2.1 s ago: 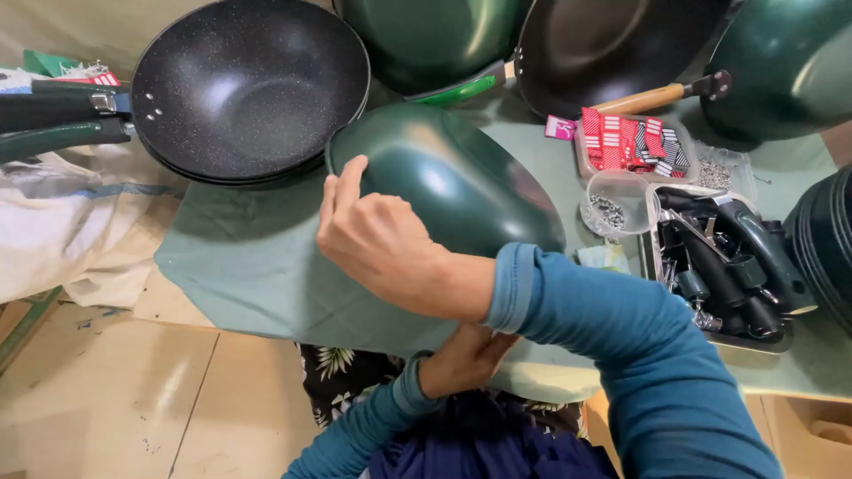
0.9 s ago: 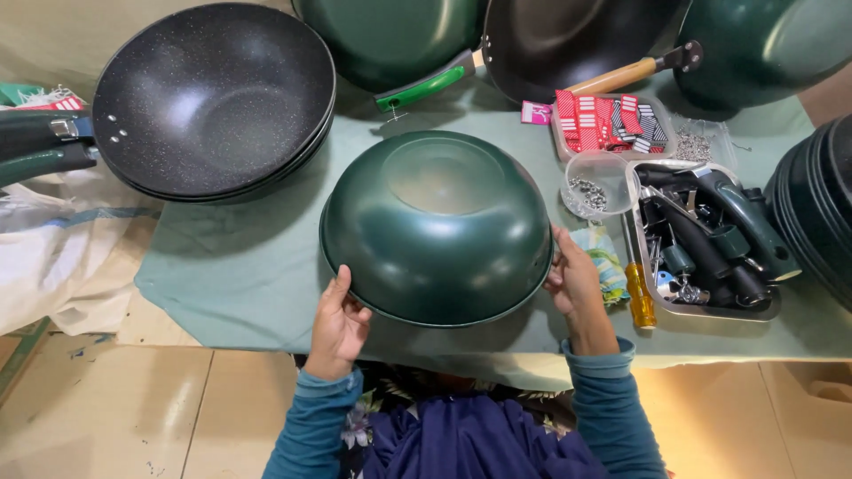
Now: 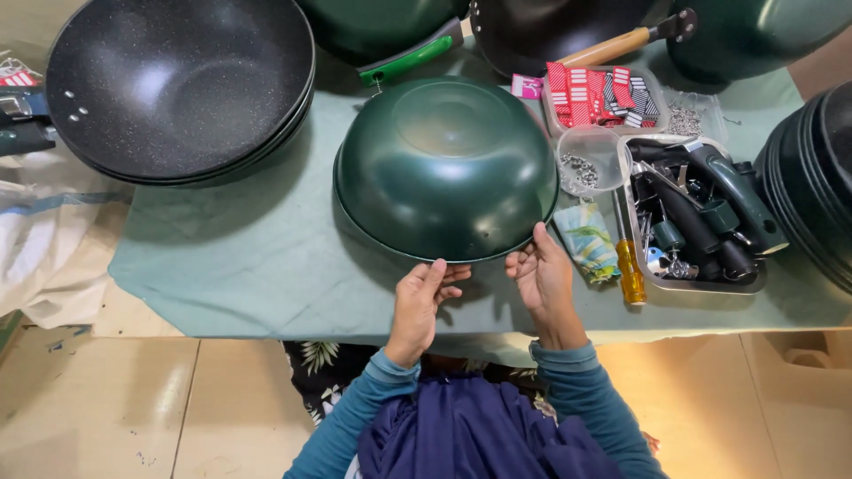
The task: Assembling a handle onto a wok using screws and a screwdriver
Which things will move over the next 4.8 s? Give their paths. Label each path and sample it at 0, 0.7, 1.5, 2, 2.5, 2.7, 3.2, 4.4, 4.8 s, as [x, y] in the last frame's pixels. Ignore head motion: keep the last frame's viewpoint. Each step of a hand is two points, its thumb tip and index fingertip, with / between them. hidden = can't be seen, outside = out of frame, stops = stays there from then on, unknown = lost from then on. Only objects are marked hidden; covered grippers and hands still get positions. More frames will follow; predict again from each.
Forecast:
folded green patterned cloth: [587, 242] [585, 231] [467, 290] [466, 291] [471, 291] [475, 290] hidden [470, 296] [470, 296]
dark handle with metal bracket: [740, 200] [740, 200] [740, 200] [740, 200] [740, 200] [740, 200] [740, 200] [727, 195] [700, 162]
left hand: [440, 261]/[453, 264] [429, 256]/[444, 262] [425, 262]/[436, 272] [419, 265]/[428, 274] [426, 270]/[437, 270] [434, 280]/[440, 275] [509, 291]/[523, 291] [667, 250]/[672, 234] [615, 207]/[632, 188]
right hand: [538, 226]/[525, 236] [576, 259]/[582, 234] [466, 278]/[474, 264] [471, 285]/[479, 278] [470, 283]/[485, 278] [472, 284]/[483, 280] [589, 266]/[591, 263] [748, 219]/[765, 208] [710, 219]/[745, 207]

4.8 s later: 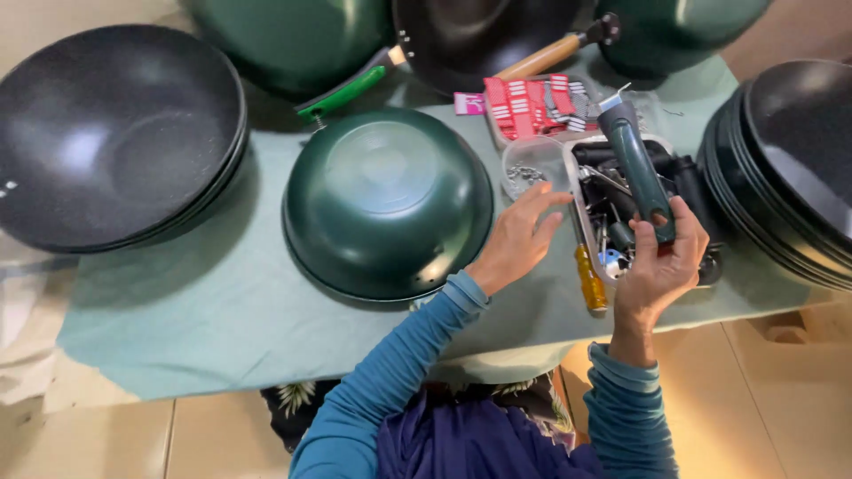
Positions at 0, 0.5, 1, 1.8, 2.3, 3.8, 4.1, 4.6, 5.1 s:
dark handle with metal bracket: [635, 162] [427, 183] [397, 202] [388, 206] [394, 192] [382, 191] stops
left hand: [555, 215]/[570, 194] [398, 175]/[398, 150] [394, 174]/[392, 155] [383, 176]/[390, 160] [348, 167]/[366, 161] [511, 214]/[518, 193] stops
right hand: [648, 218]/[679, 204] [465, 224]/[451, 205] [412, 253]/[378, 245] [374, 257]/[362, 236] [380, 241]/[378, 209] [521, 194]/[520, 189] [520, 191]/[521, 185] [522, 194]/[519, 190] [525, 184]/[522, 184]

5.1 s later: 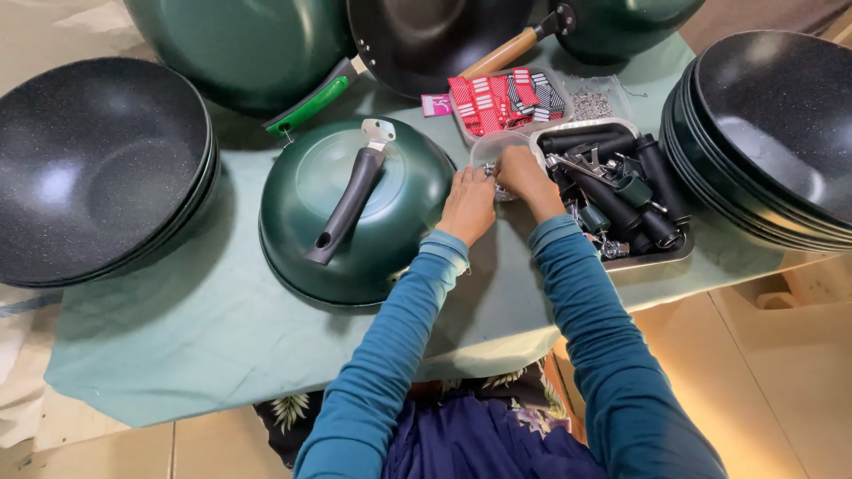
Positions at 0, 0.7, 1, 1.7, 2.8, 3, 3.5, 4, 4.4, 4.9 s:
dark handle with metal bracket: [351, 197] [351, 197] [351, 197] [351, 197] [365, 199] [366, 205] [401, 270] [473, 296] [480, 326] [440, 354]
small silver screws and nuts: hidden [507, 163] [511, 162] hidden [490, 197] [472, 213] hidden hidden hidden hidden
left hand: [489, 208]/[489, 185] [498, 160]/[501, 150] [504, 161]/[504, 152] [480, 176]/[481, 167] [357, 232]/[343, 218] [356, 242]/[344, 223] [412, 317]/[374, 280] [359, 325]/[375, 317] [367, 314]/[367, 298] [353, 295]/[384, 296]
right hand: [498, 176]/[496, 177] [509, 160]/[501, 150] [516, 159]/[508, 148] [501, 165]/[502, 167] [490, 172]/[481, 175] [473, 201]/[471, 205] [419, 280]/[402, 285] [472, 297]/[455, 305] [476, 329]/[456, 323] [431, 365]/[406, 352]

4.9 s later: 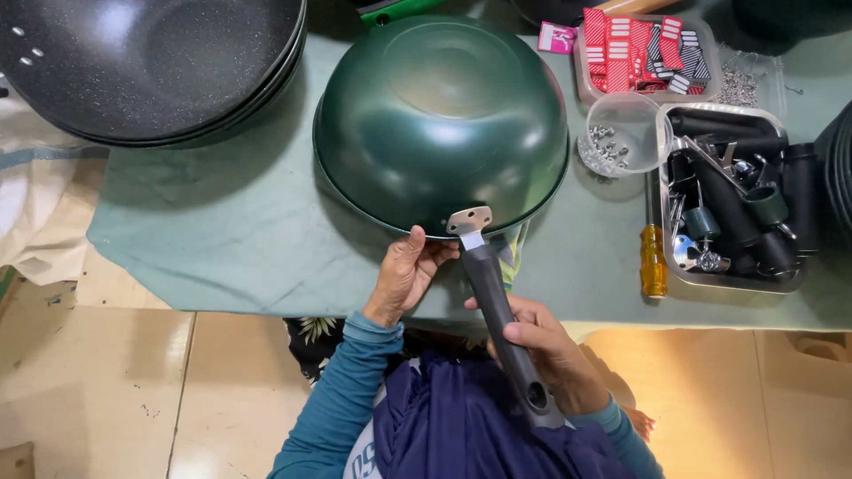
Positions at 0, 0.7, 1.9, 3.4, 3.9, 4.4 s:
dark handle with metal bracket: [501, 315] [470, 320] [456, 323] [484, 313] stops
left hand: [417, 228]/[447, 237] [441, 225]/[456, 217] [447, 233]/[443, 213] [467, 206]/[460, 192] [465, 209]/[458, 195] [459, 209]/[456, 204]
right hand: [502, 329]/[467, 305] [469, 325]/[442, 297] [452, 325]/[433, 301] [492, 296]/[460, 310] [489, 297]/[461, 315] [485, 299]/[448, 303]

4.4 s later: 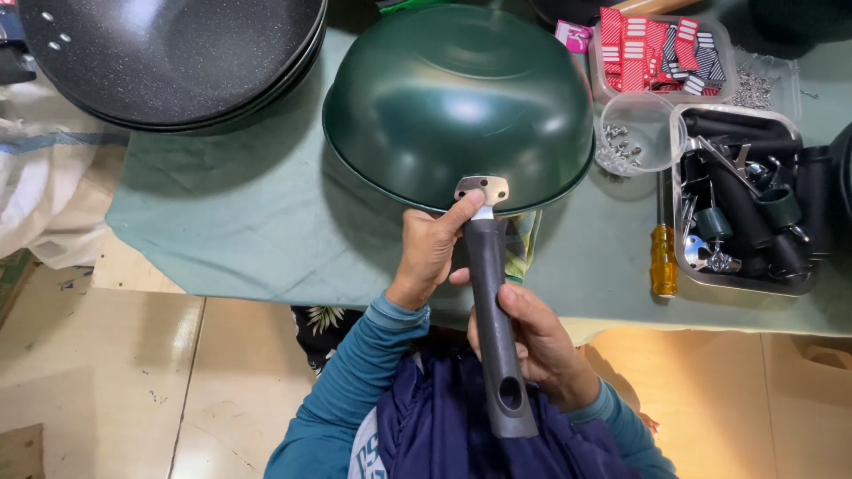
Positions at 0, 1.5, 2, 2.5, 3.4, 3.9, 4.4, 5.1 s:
small silver screws and nuts: hidden [525, 270] [528, 246] [520, 238] hidden hidden hidden hidden
left hand: [475, 198]/[471, 194] [481, 194]/[471, 181] [480, 194]/[469, 178] [480, 194]/[469, 175] [478, 185]/[467, 168] [476, 188]/[467, 175] stops
right hand: [503, 285]/[465, 289] [542, 249]/[515, 226] [532, 247]/[525, 214] [526, 237]/[516, 214] [495, 193]/[490, 179] [494, 189]/[491, 172] [526, 214]/[522, 197] [505, 190]/[503, 168]

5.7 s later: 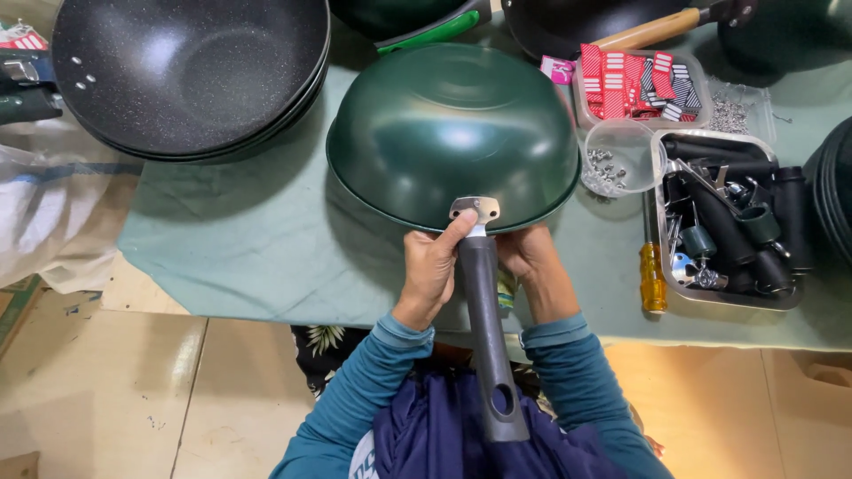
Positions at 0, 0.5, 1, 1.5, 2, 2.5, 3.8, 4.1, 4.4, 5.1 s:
right hand: [496, 209]/[495, 185] [560, 248]/[549, 233] [512, 222]/[510, 200] [482, 205]/[471, 198] [485, 200]/[473, 200] [482, 203]/[475, 203] [509, 197]/[474, 201] [526, 196]/[479, 197] [525, 194]/[480, 194] [526, 195]/[490, 213]

